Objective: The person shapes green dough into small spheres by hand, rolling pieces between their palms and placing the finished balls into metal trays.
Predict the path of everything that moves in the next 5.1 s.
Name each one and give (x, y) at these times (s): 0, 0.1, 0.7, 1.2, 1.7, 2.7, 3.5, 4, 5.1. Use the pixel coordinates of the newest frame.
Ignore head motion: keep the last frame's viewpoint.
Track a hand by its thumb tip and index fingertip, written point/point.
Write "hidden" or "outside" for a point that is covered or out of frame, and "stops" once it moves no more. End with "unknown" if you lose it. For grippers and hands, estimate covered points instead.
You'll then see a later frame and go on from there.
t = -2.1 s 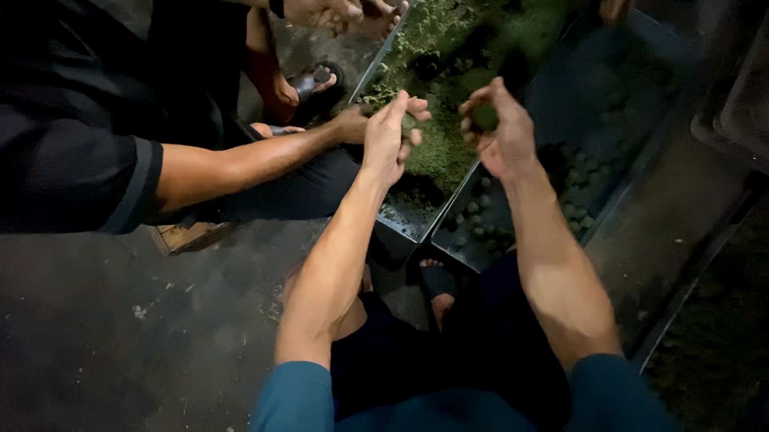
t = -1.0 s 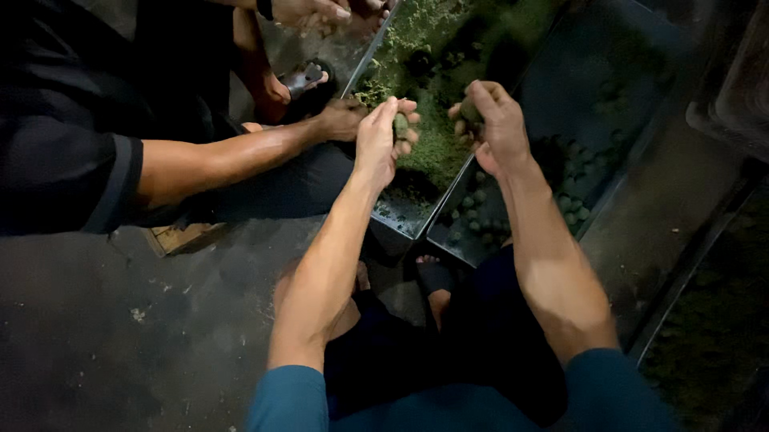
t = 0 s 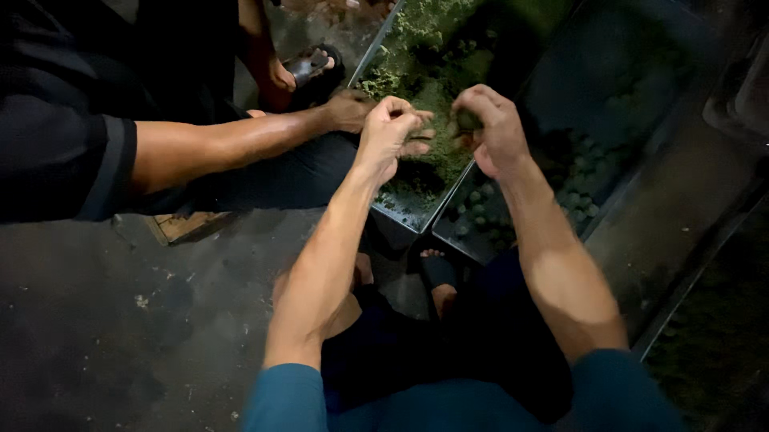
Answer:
small green dough ball: (469, 119) (470, 123) (460, 125) (451, 127) hidden hidden hidden hidden hidden
left hand: (417, 116)/(415, 113) (414, 111)/(416, 112) (415, 92)/(425, 97) (420, 93)/(428, 110) (419, 87)/(425, 110) (394, 74)/(404, 109) (387, 68)/(403, 97) (370, 64)/(385, 103) (366, 72)/(379, 113)
right hand: (462, 97)/(456, 108) (473, 86)/(465, 114) (423, 128)/(424, 113) (439, 121)/(442, 116) (489, 73)/(483, 102) (499, 63)/(487, 103) (475, 77)/(471, 114) (473, 70)/(468, 115) (462, 77)/(454, 112)

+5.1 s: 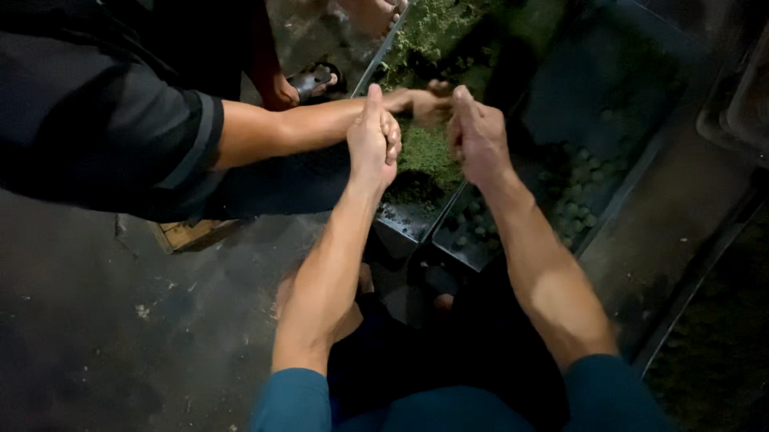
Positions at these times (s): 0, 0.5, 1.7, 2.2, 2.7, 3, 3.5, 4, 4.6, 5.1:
left hand: (367, 84)/(380, 123) (396, 114)/(407, 145) (417, 222)/(407, 190) (415, 234)/(409, 198) (417, 234)/(414, 199) (416, 232)/(413, 199) (395, 197)/(386, 166) (394, 194)/(385, 167) (399, 190)/(391, 163) (427, 121)/(430, 144)
right hand: (459, 88)/(452, 121) (460, 125)/(461, 151) (450, 141)/(466, 130) (435, 110)/(450, 92) (446, 141)/(458, 135) (416, 191)/(419, 177) (417, 219)/(413, 210) (426, 221)/(430, 223) (435, 213)/(435, 214) (439, 149)/(454, 130)

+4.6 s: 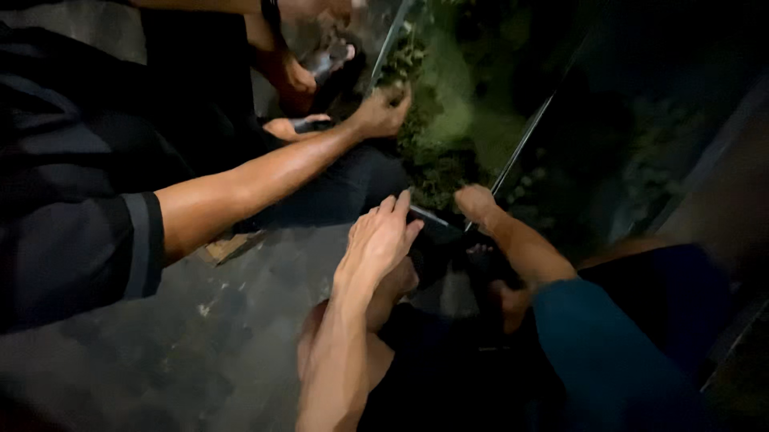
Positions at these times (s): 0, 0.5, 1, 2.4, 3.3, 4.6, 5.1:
lump of green dough: hidden (466, 145) hidden hidden hidden (433, 127) hidden
left hand: (418, 227)/(406, 193) (444, 126)/(451, 145) (451, 124)/(466, 147) (463, 134)/(466, 149) (452, 143)/(451, 152) (422, 133)/(421, 130) (423, 121)/(423, 133)
right hand: (466, 205)/(466, 206) (463, 157)/(480, 126) (466, 167)/(456, 142) (456, 125)/(485, 122) (442, 124)/(462, 113) (445, 129)/(453, 113) (437, 105)/(461, 116)

